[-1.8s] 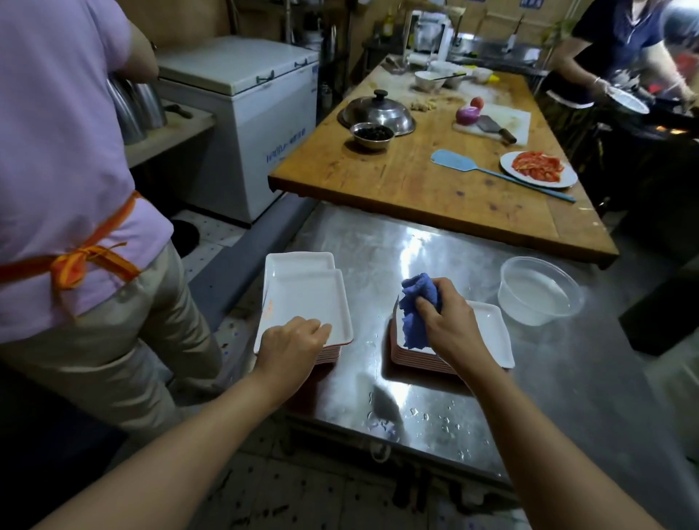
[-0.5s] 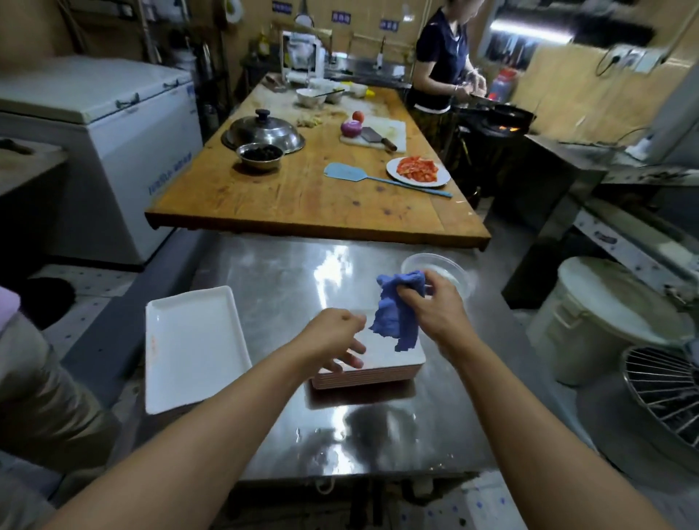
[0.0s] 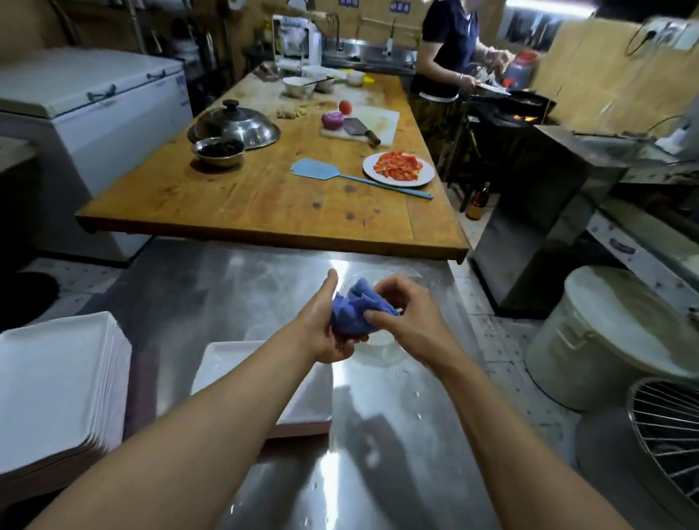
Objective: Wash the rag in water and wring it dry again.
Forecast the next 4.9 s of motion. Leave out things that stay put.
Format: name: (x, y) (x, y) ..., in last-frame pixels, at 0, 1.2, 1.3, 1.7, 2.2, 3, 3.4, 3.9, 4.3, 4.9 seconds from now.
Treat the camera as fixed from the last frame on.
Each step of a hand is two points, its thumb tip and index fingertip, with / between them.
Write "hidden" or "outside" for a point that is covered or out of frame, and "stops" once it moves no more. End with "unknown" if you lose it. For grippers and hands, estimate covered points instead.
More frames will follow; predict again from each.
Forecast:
blue rag: (358, 308) (397, 276) (396, 275) (393, 287) (392, 279) (387, 293) (387, 279) (385, 290) (383, 295) (387, 282)
left hand: (337, 271)/(369, 303) (390, 267)/(392, 274) (393, 272)/(386, 273) (378, 285)/(383, 279) (391, 279)/(393, 285) (383, 295)/(376, 300) (389, 278)/(386, 289) (386, 289)/(377, 290) (380, 287)/(375, 286) (388, 287)/(377, 283)
right hand: (366, 312)/(368, 298) (396, 256)/(400, 269) (395, 254)/(402, 271) (388, 276)/(390, 282) (392, 255)/(390, 272) (388, 280)/(382, 293) (387, 266)/(378, 273) (388, 281)/(389, 286) (386, 280)/(387, 286) (394, 273)/(387, 281)

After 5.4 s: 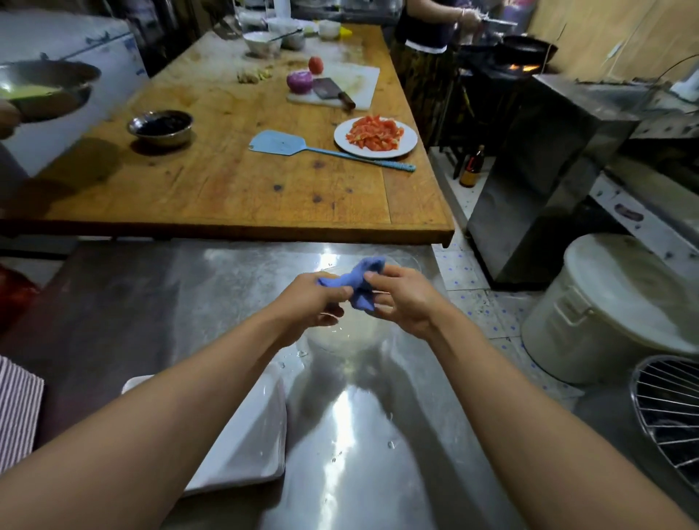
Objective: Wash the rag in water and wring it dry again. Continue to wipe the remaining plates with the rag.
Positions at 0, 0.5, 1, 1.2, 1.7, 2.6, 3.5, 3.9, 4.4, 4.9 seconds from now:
blue rag: (359, 283) (328, 298) (195, 364) (150, 406) (221, 417) (234, 446) (206, 393) (250, 426) (149, 466) (260, 449)
left hand: (351, 290)/(348, 291) (331, 289)/(333, 279) (182, 336)/(178, 334) (111, 380)/(114, 362) (100, 439)/(103, 416) (108, 470)/(106, 448) (111, 472)/(97, 448) (102, 471)/(104, 444) stops
right hand: (362, 277)/(358, 275) (338, 273)/(338, 261) (228, 330)/(218, 334) (178, 382)/(167, 382) (222, 414)/(224, 404) (228, 467)/(230, 450) (204, 416)/(214, 379) (242, 445)/(252, 418) (150, 493)/(145, 466) (277, 454)/(274, 439)

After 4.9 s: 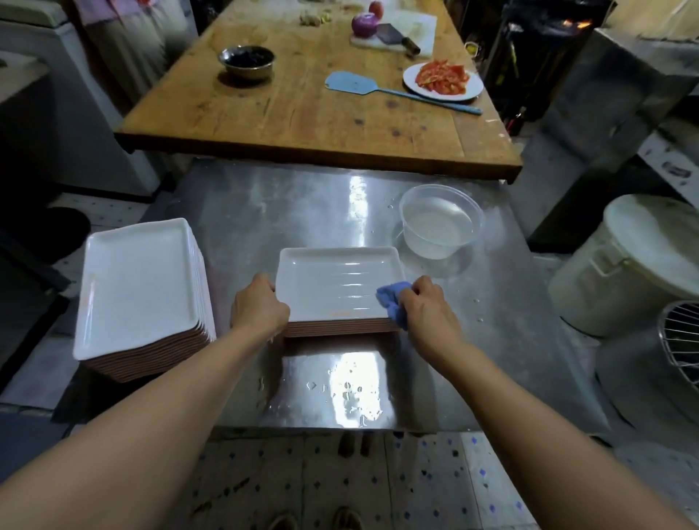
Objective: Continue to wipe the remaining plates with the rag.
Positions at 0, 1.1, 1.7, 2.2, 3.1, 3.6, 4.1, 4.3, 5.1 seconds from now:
blue rag: (395, 301) (445, 276) (316, 151) (376, 153) (468, 216) (394, 154) (456, 131) (453, 183) (281, 174)
white and red rectangular plate: (340, 284) (351, 255) (300, 258) (304, 224) (363, 197) (371, 216) (352, 191) (347, 185) (283, 205)
left hand: (277, 309)/(272, 291) (368, 241)/(361, 240) (275, 189)/(283, 194) (242, 169)/(257, 167) (298, 49)/(270, 36) (328, 169)/(333, 125) (291, 159)/(293, 140) (290, 154)/(289, 145) (213, 184)/(214, 172)
right hand: (411, 302)/(405, 295) (459, 272)/(447, 267) (328, 169)/(329, 142) (390, 153)/(395, 150) (450, 230)/(487, 189) (392, 172)/(406, 131) (459, 181)/(457, 129) (445, 230)/(445, 172) (253, 209)/(255, 164)

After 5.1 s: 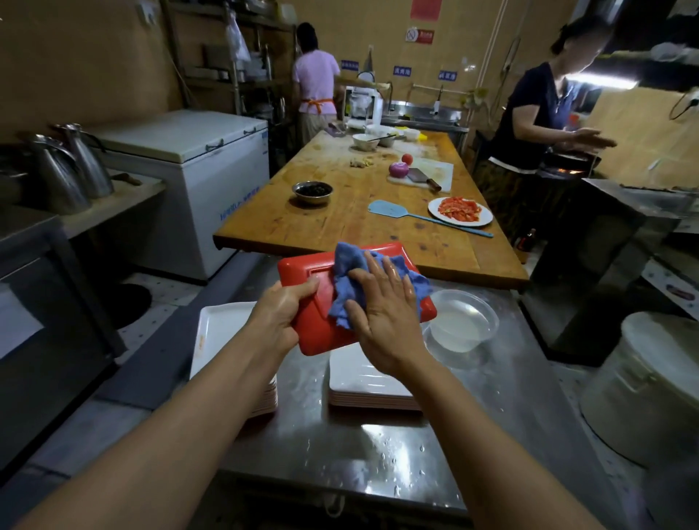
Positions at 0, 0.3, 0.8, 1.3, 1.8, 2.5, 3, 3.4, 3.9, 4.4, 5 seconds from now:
blue rag: (364, 280) (368, 283) (339, 302) (328, 320) (349, 337) (371, 333) (347, 346) (400, 348) (416, 372) (358, 379) (387, 354)
white and red rectangular plate: (355, 297) (310, 306) (241, 284) (227, 347) (232, 352) (231, 345) stops
left hand: (322, 282)/(322, 275) (277, 288)/(272, 283) (230, 288)/(227, 271) (228, 375)/(237, 375) (232, 424)/(241, 402) (304, 359)/(290, 348) (332, 368)/(333, 360) stops
right hand: (347, 298)/(347, 272) (369, 289)/(368, 278) (349, 287)/(341, 295) (340, 305)/(332, 313) (359, 322)/(351, 327) (379, 331)/(371, 337) (345, 355)/(341, 347) (403, 360)/(400, 354) (418, 373)/(416, 367) (346, 398)/(338, 389) (381, 371)/(382, 354)

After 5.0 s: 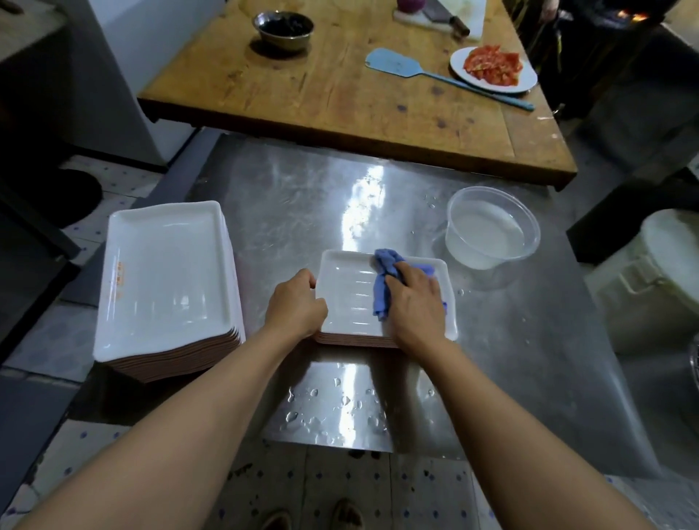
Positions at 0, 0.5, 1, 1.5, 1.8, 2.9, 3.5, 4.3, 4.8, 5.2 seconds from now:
blue rag: (392, 280) (399, 309) (440, 320) (478, 314) (487, 323) (417, 170) (547, 165) (602, 304) (640, 239) (597, 180)
white and red rectangular plate: (382, 295) (382, 295) (382, 295) (384, 295) (388, 295) (335, 288) (385, 264) (501, 200) (479, 246) (470, 235)
left hand: (316, 298)/(315, 290) (312, 300)/(314, 290) (311, 300)/(313, 290) (390, 327)/(389, 315) (395, 324)/(392, 323) (293, 240)/(298, 251) (298, 200)/(323, 213) (444, 161)/(440, 153) (496, 226)/(493, 161) (441, 208)/(439, 134)
right hand: (384, 302)/(385, 278) (381, 332)/(370, 312) (449, 331)/(445, 314) (490, 338)/(476, 331) (499, 343)/(482, 335) (416, 199)/(422, 163) (539, 192)/(560, 148) (558, 302)/(649, 255) (596, 277)/(682, 194) (595, 236)/(598, 151)

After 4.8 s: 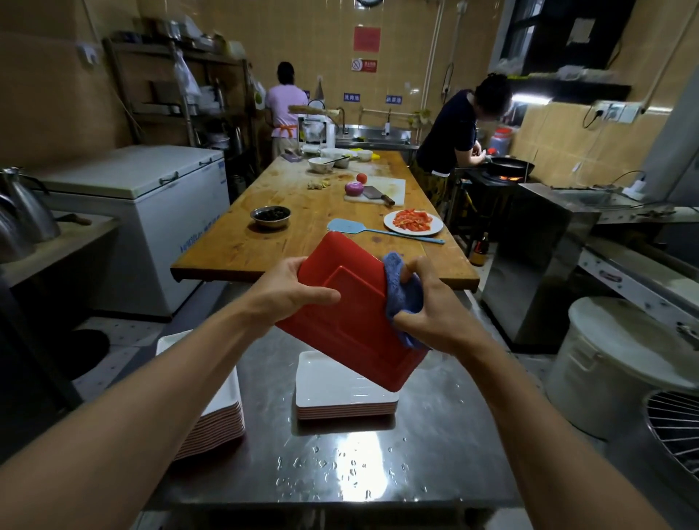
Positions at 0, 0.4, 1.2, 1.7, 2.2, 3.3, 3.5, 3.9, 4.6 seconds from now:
blue rag: (401, 297) (381, 280) (376, 316) (323, 306) (325, 324) (275, 343) (275, 348) (291, 356) (316, 366)
white and red rectangular plate: (352, 310) (347, 306) (345, 304) (317, 314) (257, 334) (190, 385) (190, 388) (198, 374) (192, 373)
left hand: (340, 297)/(339, 278) (324, 294)/(322, 272) (323, 294)/(318, 293) (284, 299)/(287, 306) (220, 322)/(217, 331) (169, 437)/(178, 429) (173, 447)/(179, 435) (207, 423)/(196, 403) (293, 380)/(283, 363)
right hand: (395, 315)/(403, 280) (383, 298)/(383, 270) (365, 346)/(369, 300) (309, 327)/(315, 290) (328, 319)/(318, 321) (281, 336)/(270, 343) (281, 340)/(270, 346) (298, 349)/(285, 356) (320, 372)/(315, 375)

